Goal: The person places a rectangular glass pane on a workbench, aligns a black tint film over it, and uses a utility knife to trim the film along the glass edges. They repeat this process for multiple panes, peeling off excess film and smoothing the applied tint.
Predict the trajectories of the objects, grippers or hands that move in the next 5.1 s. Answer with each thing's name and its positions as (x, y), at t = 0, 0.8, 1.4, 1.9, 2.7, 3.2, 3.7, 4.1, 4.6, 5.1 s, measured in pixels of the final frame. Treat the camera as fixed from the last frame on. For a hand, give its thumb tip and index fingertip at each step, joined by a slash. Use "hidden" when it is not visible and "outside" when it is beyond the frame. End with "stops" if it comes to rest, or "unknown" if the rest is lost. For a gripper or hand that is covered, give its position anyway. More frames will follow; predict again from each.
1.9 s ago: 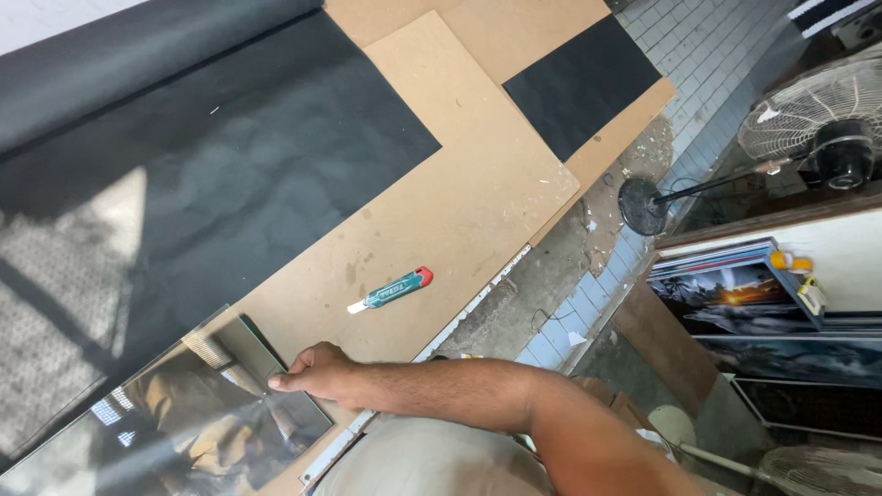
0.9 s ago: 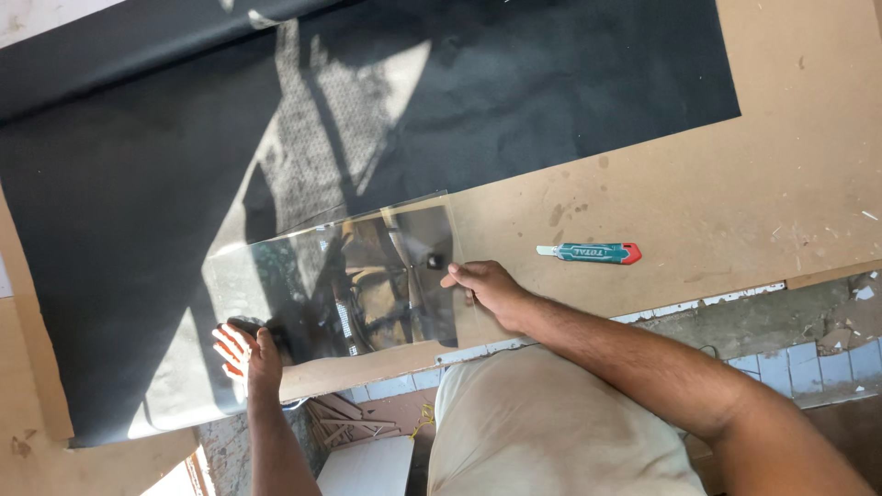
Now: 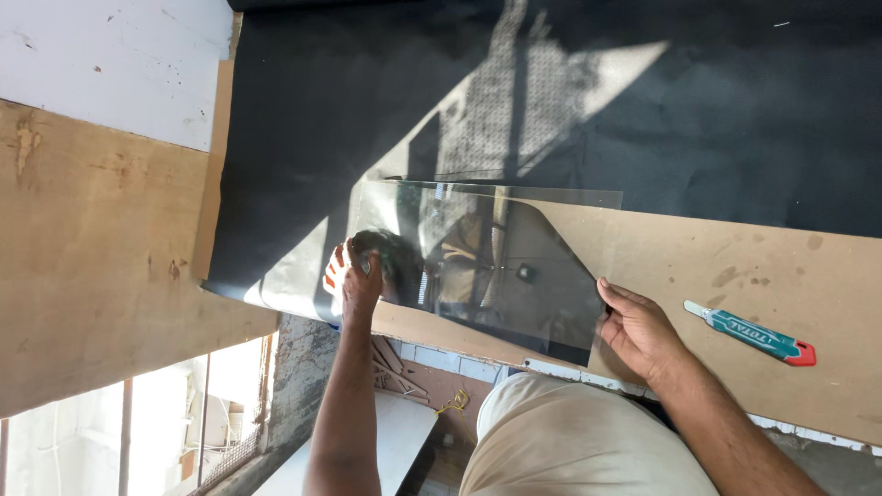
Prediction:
rectangular glass pane: (480, 267) (465, 257) hidden hidden (459, 245) (459, 245) (473, 250) (480, 251) (560, 276) (692, 196)
cut black film rectangle: (475, 273) (741, 330) outside outside outside stops
teal and red utility knife: (755, 335) (755, 335) (755, 335) (755, 335) (755, 335) (781, 329) outside outside stops
left hand: (378, 249)/(347, 231) (459, 232)/(434, 210) outside outside outside (827, 305)/(727, 280) (506, 233)/(461, 224) (446, 242)/(375, 236) (495, 273)/(436, 259) (545, 214)/(523, 206)
right hand: (605, 286)/(594, 283) outside outside outside outside outside outside (789, 323)/(799, 299) (728, 331)/(744, 314) outside

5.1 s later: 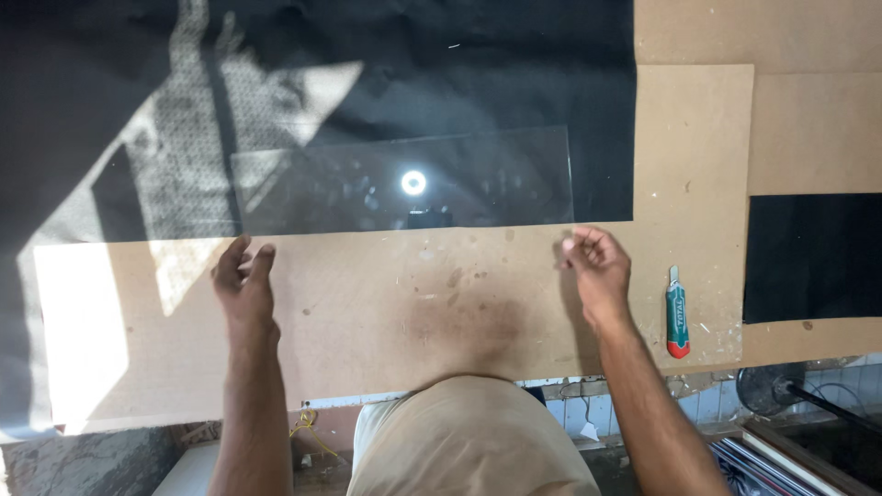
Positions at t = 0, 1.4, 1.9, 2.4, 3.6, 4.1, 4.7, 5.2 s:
rectangular glass pane: (407, 209) (496, 281) (496, 281) (496, 281) (496, 281) (516, 298) (527, 302) (529, 296)
teal and red utility knife: (677, 316) (677, 316) (677, 316) (677, 316) (677, 316) (699, 303) (688, 305) (688, 305)
large roll of black film: (303, 110) (314, 117) (306, 175) (326, 181) (340, 201) (423, 173) stops
left hand: (268, 250)/(249, 242) (136, 264)/(62, 269) (157, 341)/(61, 359) (94, 360)/(90, 360) unknown
right hand: (565, 247)/(571, 232) (641, 219)/(641, 229) (639, 296)/(645, 304) (591, 290)/(601, 293) (641, 323)/(660, 337) (693, 321)/(720, 310) (660, 385)/(673, 357) (657, 383)/(676, 354)

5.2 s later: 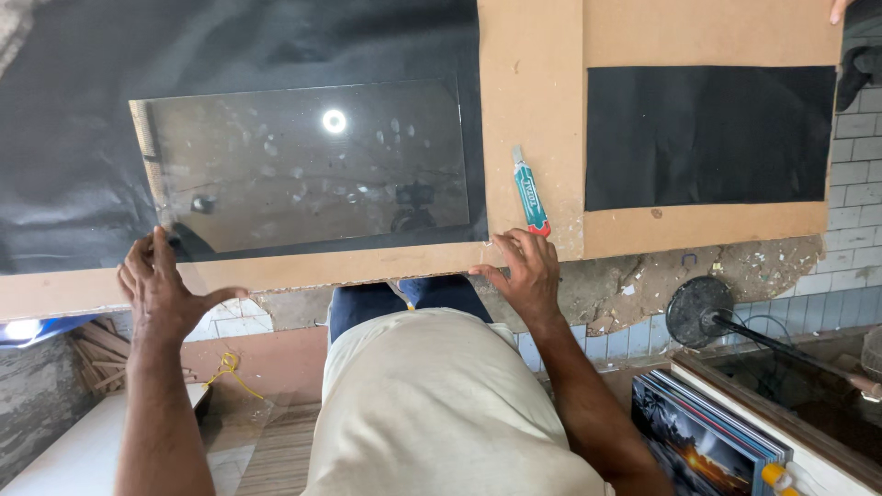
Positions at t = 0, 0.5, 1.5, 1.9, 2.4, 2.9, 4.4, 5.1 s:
rectangular glass pane: (310, 168) (316, 163) (299, 167) (299, 167) (299, 167) (299, 167) (343, 171) (367, 177)
large roll of black film: (207, 76) (207, 76) (111, 92) (162, 64) (198, 53) (59, 92) (255, 69) (255, 69)
left hand: (247, 293)/(153, 222) (228, 254)/(166, 210) (73, 234)/(71, 262) (84, 248)/(89, 264) (93, 245)/(98, 263) (84, 246)/(87, 261) (232, 274)/(194, 237) (222, 278)/(186, 239)
right hand: (474, 269)/(495, 238) (467, 234)/(473, 216) (470, 234)/(479, 234) (470, 230)/(482, 230) (479, 226)/(484, 228) (479, 226)/(495, 215) (500, 234)/(507, 226) (498, 241)/(504, 233)

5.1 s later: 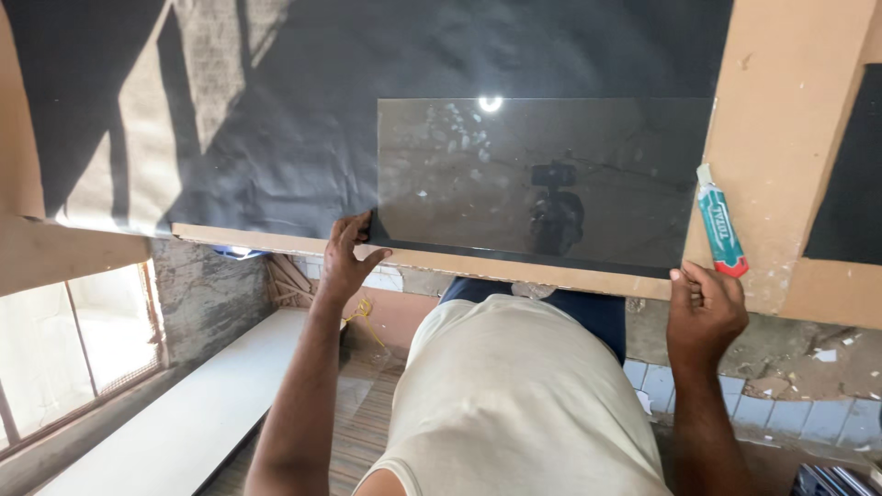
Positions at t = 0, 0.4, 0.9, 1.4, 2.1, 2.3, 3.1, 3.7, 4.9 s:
rectangular glass pane: (537, 179) (536, 180) (526, 182) (512, 189) (521, 183) (519, 182) (548, 192) (545, 190) (530, 187)
teal and red utility knife: (719, 225) (719, 225) (719, 225) (761, 206) (776, 214) stops
left hand: (389, 250)/(369, 212) (388, 244)/(373, 218) (387, 249)/(373, 226) (388, 252)/(372, 236) (391, 256)/(376, 238) (392, 255)/(378, 237) (401, 313)/(386, 305) (390, 252)/(374, 231) (386, 254)/(379, 239)
right hand: (674, 273)/(685, 266) (676, 273)/(683, 270) (678, 276)/(686, 270) (739, 238)/(787, 221) (699, 269)/(709, 268) (698, 269)/(708, 268) (717, 281)/(710, 278) (679, 283)/(692, 274) (682, 284)/(693, 274)

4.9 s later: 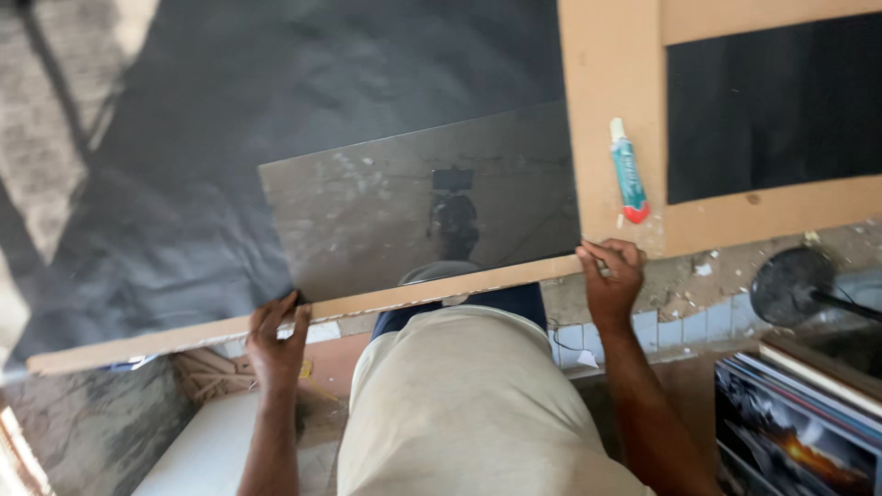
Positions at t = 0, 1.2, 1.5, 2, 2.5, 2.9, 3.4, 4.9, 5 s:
rectangular glass pane: (427, 203) (436, 201) (430, 203) (440, 204) (439, 202) (421, 209) (417, 210) (409, 206) (409, 206)
teal and red utility knife: (628, 174) (628, 174) (628, 174) (628, 174) (628, 174) (628, 174) (628, 174) (291, 150) (292, 149)
left hand: (303, 309)/(291, 296) (308, 310)/(290, 301) (307, 309)/(292, 294) (303, 309)/(289, 294) (303, 308)/(289, 293) (307, 311)/(294, 298) (305, 312)/(293, 302) (371, 211)/(320, 184) (373, 212)/(321, 184)
right hand: (579, 253)/(584, 242) (605, 254)/(610, 244) (586, 255)/(594, 244) (579, 255)/(583, 245) (578, 253)/(584, 246) (585, 255)/(592, 244) (590, 254)/(601, 241) (285, 155)/(261, 149) (286, 154)/(260, 149)

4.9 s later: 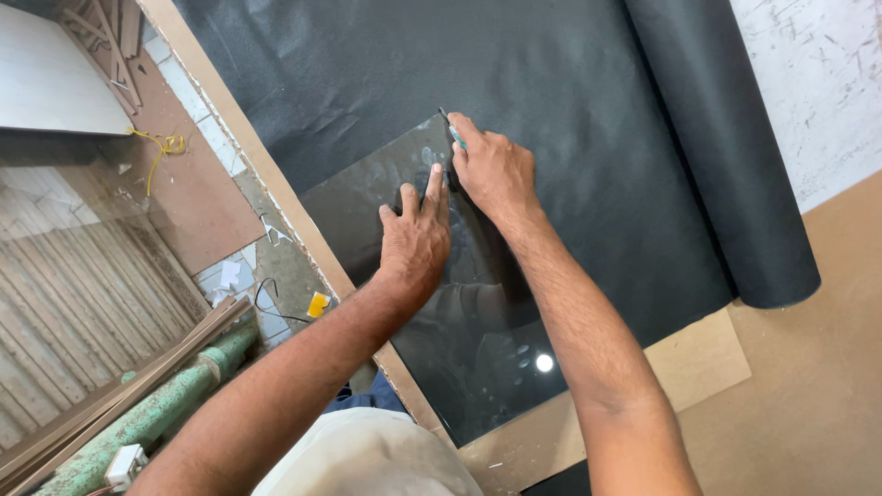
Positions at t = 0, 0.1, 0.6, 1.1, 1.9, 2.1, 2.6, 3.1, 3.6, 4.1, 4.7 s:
teal and red utility knife: (458, 138) (459, 138) (463, 147) (541, 308) (601, 423) (620, 468) (441, 455) (427, 305) (411, 130) (408, 133) hidden
left hand: (426, 243)/(437, 184) (427, 246)/(437, 186) (425, 246)/(436, 186) (429, 284)/(441, 184) (428, 283)/(442, 184) (428, 268)/(457, 192) (427, 281)/(472, 245) (380, 230)/(462, 246) (365, 213)/(459, 241) (363, 207)/(458, 246) (390, 206)/(461, 253)
right hand: (457, 146)/(455, 118) (459, 146)/(456, 117) (461, 154)/(456, 124) (545, 312)/(541, 280) (610, 429)/(609, 399) (616, 467)/(642, 452) (443, 448)/(467, 439) (309, 194)/(329, 194) (402, 113)/(435, 123) (397, 119)/(434, 127) (291, 188)/(297, 191)

